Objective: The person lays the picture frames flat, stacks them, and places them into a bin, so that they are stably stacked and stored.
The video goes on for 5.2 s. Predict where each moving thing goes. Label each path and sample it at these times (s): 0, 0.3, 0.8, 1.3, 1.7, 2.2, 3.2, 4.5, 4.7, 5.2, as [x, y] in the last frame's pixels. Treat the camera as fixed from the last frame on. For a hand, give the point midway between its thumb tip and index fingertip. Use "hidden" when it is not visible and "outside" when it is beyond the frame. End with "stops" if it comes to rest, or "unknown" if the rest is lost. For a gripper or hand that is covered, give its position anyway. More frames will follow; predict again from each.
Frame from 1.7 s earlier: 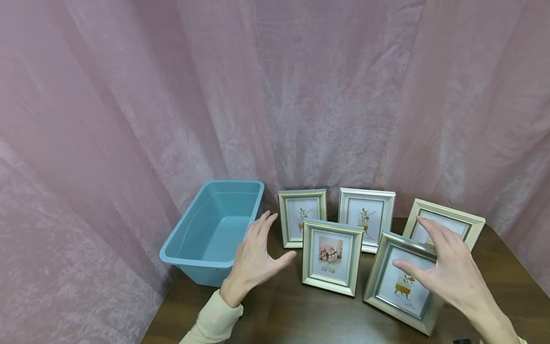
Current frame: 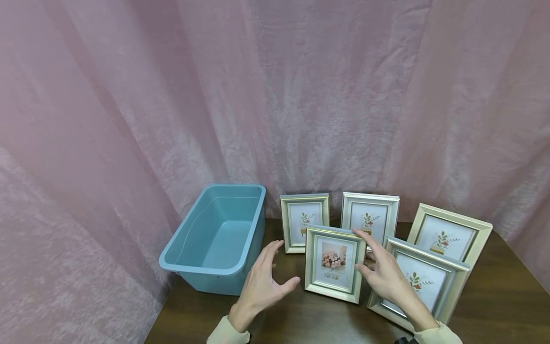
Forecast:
gold picture frame with pink bouquet print: [334, 264] [331, 265] [331, 265] [331, 263] [329, 261] [327, 262] [328, 274] [329, 275] stops
left hand: [289, 258] [289, 259] [289, 265] [292, 272] [292, 270] [292, 269] [289, 273] stops
right hand: [352, 247] [350, 249] [350, 251] [355, 252] [357, 253] [356, 259] [360, 274] [363, 277] [362, 278] [361, 284]

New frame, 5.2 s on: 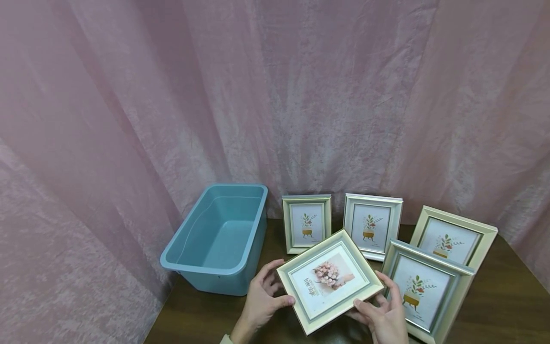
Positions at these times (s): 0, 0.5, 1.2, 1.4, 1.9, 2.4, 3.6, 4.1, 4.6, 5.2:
gold picture frame with pink bouquet print: [329, 280] [327, 285] [324, 291] [323, 293] [323, 296] [321, 296] [318, 300] stops
left hand: [288, 277] [285, 279] [282, 278] [281, 278] [281, 284] [284, 291] [283, 301] [288, 295] [320, 293] [348, 298]
right hand: [363, 286] [358, 294] [355, 302] [354, 307] [352, 310] [350, 313] [344, 323] [350, 319] [382, 305] [451, 283]

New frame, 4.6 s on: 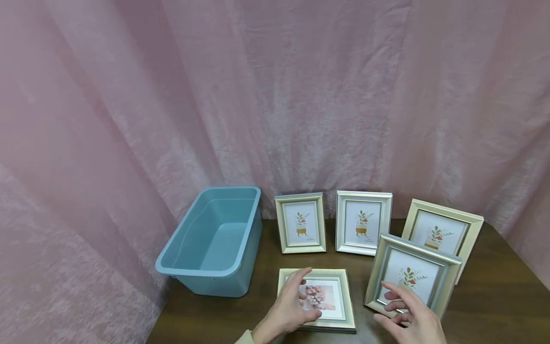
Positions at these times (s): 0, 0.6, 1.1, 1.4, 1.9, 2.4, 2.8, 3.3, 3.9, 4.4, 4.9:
champagne-silver picture frame with plant print: [409, 284] [409, 284] [409, 284] [409, 285] [409, 284] [410, 283] [409, 277] [402, 272] [392, 269] [386, 270] [384, 270]
left hand: [315, 290] [342, 294] [359, 295] [362, 294] [364, 294] [365, 295] [361, 292] [352, 284] [340, 272] [333, 266] [333, 267]
right hand: [375, 298] [440, 273] [444, 267] [439, 268] [438, 269] [439, 270] [443, 268] [438, 268] [430, 270] [425, 274] [423, 273]

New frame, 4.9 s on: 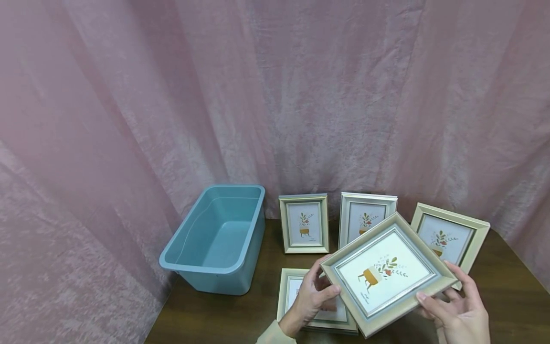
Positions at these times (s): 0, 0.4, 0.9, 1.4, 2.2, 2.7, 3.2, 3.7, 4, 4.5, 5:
champagne-silver picture frame with plant print: [388, 272] [385, 273] [384, 273] [385, 272] [377, 274] [365, 277] [350, 280] [337, 283] [330, 285] [325, 288] [322, 291]
left hand: [336, 267] [335, 270] [334, 269] [333, 268] [325, 268] [315, 268] [302, 268] [291, 267] [285, 268] [286, 272] [288, 285]
right hand: [427, 277] [425, 278] [426, 277] [424, 278] [413, 280] [400, 283] [384, 287] [367, 295] [360, 302] [356, 307] [353, 309]

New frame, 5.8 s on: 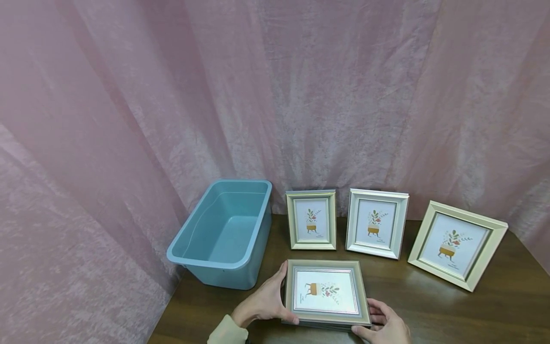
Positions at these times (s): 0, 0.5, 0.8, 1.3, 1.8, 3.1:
left hand: [290, 286] [289, 287] [290, 286] [288, 261] [291, 259] [294, 248]
right hand: [355, 311] [354, 311] [354, 311] [362, 290] [351, 247] [328, 203]

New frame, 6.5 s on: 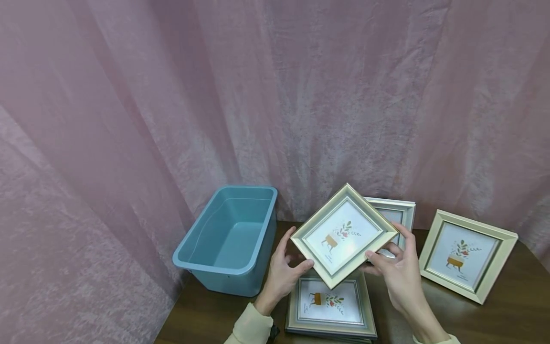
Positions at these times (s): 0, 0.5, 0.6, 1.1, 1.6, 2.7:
gold picture frame with plant print: [342, 235] [347, 242] [347, 243] [348, 247] [345, 249] [349, 254]
right hand: [375, 236] [382, 250] [382, 250] [382, 253] [380, 255] [382, 262]

